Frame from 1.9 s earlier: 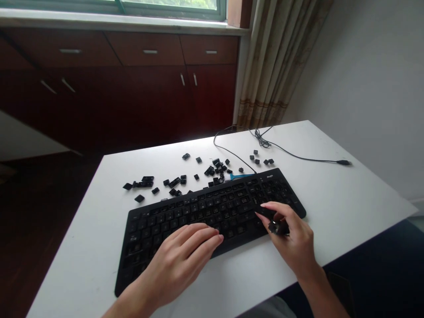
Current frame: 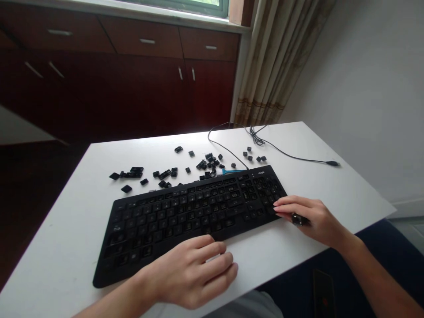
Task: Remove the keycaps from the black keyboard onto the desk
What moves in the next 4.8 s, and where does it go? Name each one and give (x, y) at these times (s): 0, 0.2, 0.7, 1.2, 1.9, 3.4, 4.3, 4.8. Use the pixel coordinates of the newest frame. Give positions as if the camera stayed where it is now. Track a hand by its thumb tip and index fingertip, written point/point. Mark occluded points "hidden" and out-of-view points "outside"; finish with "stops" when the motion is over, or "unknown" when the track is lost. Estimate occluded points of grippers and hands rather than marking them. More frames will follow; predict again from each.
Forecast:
black pen-like prying tool: (298, 219) (296, 217) (298, 215) (304, 209) (324, 189) (239, 236) (233, 232) (243, 226)
left hand: (228, 273)/(237, 268) (227, 271)/(236, 265) (227, 268)/(236, 262) (227, 267)/(237, 262) (218, 237)/(227, 222) (218, 237)/(216, 228) (210, 222)/(222, 210) (206, 222)/(219, 203)
right hand: (289, 214)/(276, 211) (290, 210)/(274, 209) (288, 212)/(275, 210) (291, 210)/(286, 208) (290, 181)/(305, 208) (230, 234)/(217, 219) (215, 240)/(215, 215) (229, 217)/(218, 206)

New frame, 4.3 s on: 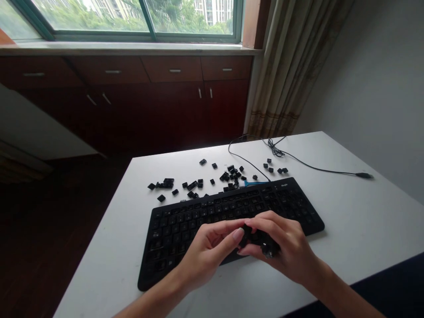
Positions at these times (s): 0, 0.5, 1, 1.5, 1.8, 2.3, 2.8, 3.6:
black pen-like prying tool: (266, 245) (276, 239) (273, 206) (276, 205) (275, 204) (276, 207) (295, 172) (269, 184)
left hand: (242, 233)/(251, 222) (239, 232)/(249, 214) (222, 232)/(226, 224) (221, 231)/(224, 225) stops
right hand: (247, 251)/(248, 226) (260, 228)/(250, 217) (264, 204)/(253, 197) (267, 204)/(258, 201) (265, 203)/(257, 200) (269, 203)/(257, 204) (273, 169)/(292, 190) (248, 181)/(265, 199)

